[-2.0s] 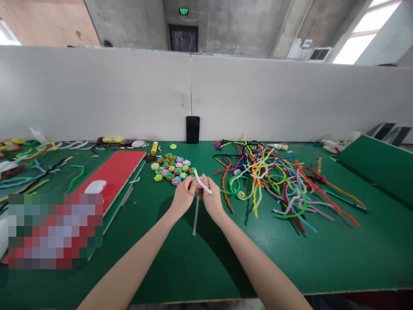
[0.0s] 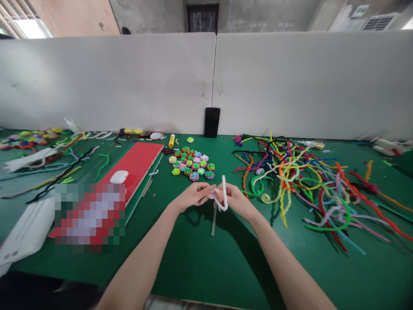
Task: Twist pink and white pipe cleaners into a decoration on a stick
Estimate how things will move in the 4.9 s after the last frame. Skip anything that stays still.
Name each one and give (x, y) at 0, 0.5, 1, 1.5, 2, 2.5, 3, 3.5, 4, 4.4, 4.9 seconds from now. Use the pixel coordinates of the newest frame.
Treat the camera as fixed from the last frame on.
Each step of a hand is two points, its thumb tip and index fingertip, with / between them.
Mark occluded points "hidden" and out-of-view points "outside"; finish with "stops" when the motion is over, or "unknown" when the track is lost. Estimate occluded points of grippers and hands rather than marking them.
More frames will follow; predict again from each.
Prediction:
pink and white pipe cleaner decoration: (212, 195) (212, 193) (219, 185) (218, 184) (219, 186) (220, 188) (219, 183) (217, 183) (217, 183) (218, 186) (221, 183)
left hand: (214, 186)/(209, 197) (212, 180)/(208, 190) (218, 188)/(219, 186) (218, 188)/(220, 185) (219, 186)/(220, 189) (220, 193)/(223, 197) (217, 182)/(215, 185) (214, 184)/(215, 189) (214, 183)/(213, 192) (216, 187)/(214, 196) (211, 182)/(210, 191)
right hand: (216, 189)/(216, 194) (215, 188)/(214, 199) (222, 180)/(218, 181) (222, 180)/(218, 181) (222, 180)/(217, 185) (220, 181)/(219, 195) (224, 180)/(220, 188) (223, 181)/(214, 185) (222, 183)/(213, 180) (223, 182)/(213, 182) (224, 179)/(215, 180)

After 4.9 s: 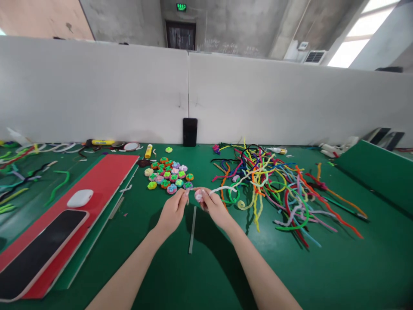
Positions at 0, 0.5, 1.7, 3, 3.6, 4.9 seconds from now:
pink and white pipe cleaner decoration: (199, 195) (197, 197) (204, 204) (211, 186) (207, 185) (203, 187)
left hand: (188, 195)/(188, 205) (194, 198)/(191, 208) (196, 212)/(194, 211) (212, 188)/(214, 189) (207, 189)/(210, 186) (201, 186)/(206, 186)
right hand: (201, 191)/(193, 193) (199, 196)/(191, 188) (200, 208)/(201, 216) (216, 186)/(210, 182) (212, 186)/(206, 180) (209, 185)/(199, 183)

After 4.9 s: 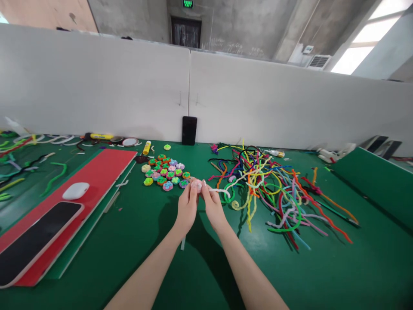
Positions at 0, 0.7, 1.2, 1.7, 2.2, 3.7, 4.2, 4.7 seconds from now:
left hand: (196, 185)/(201, 185) (192, 187)/(189, 198) (196, 191)/(197, 200) (196, 185)/(194, 198) (196, 187)/(196, 197) (200, 194)/(200, 183) (201, 196)/(202, 194) (196, 186)/(197, 187)
right hand: (204, 184)/(194, 182) (208, 185)/(209, 197) (200, 190)/(201, 199) (201, 192)/(202, 201) (201, 189)/(199, 197) (208, 182)/(205, 192) (207, 184)/(202, 193) (203, 183)/(199, 190)

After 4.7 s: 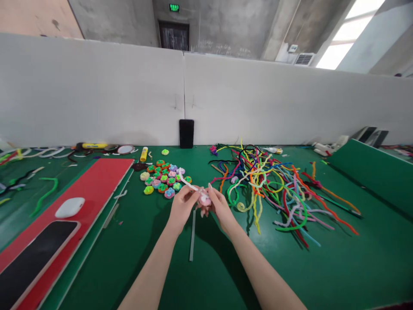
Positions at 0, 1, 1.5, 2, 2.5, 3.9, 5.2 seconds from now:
pink and white pipe cleaner decoration: (204, 198) (205, 196) (205, 197) (207, 195) (207, 195) (204, 195) (213, 201)
left hand: (201, 192)/(201, 192) (202, 195)/(202, 199) (206, 202)/(210, 200) (208, 201)/(208, 202) (204, 196)/(202, 197) (200, 195)/(201, 204) (211, 204)/(206, 201)
right hand: (208, 188)/(203, 195) (207, 189)/(204, 197) (202, 200)/(201, 198) (212, 187)/(202, 194) (212, 189)/(203, 194) (209, 191)/(204, 193) (211, 195)/(211, 199)

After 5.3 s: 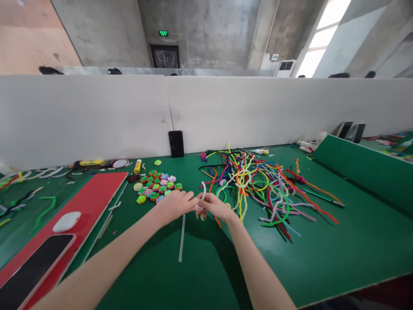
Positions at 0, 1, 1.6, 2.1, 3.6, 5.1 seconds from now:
pink and white pipe cleaner decoration: (199, 204) (196, 201) (198, 195) (192, 199) (187, 199) (183, 203)
left hand: (195, 207)/(192, 204) (188, 206)/(189, 208) (194, 197)/(194, 202) (189, 197)/(186, 208) (184, 198)/(186, 203) (182, 198)/(178, 209)
right hand: (195, 200)/(196, 205) (192, 199)/(189, 201) (199, 192)/(196, 191) (194, 194)/(190, 194) (191, 195)/(185, 195) (191, 195)/(186, 206)

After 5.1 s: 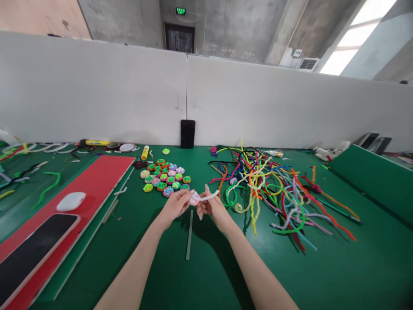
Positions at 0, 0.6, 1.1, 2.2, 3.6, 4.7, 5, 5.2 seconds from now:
pink and white pipe cleaner decoration: (195, 198) (201, 193) (200, 197) (197, 197) (197, 194) (199, 195) (200, 196) (204, 192)
left hand: (193, 192)/(188, 203) (196, 203)/(196, 193) (198, 205)/(201, 205) (198, 203)/(193, 205) (194, 193)/(194, 203) (198, 199)/(200, 201) (197, 198)/(199, 202) (197, 195)/(200, 205)
right hand: (205, 191)/(197, 202) (205, 191)/(199, 196) (204, 190)/(199, 201) (200, 193)/(194, 194) (200, 193)/(196, 190) (202, 192)/(197, 191) (202, 193)/(199, 194) (207, 191)/(204, 190)

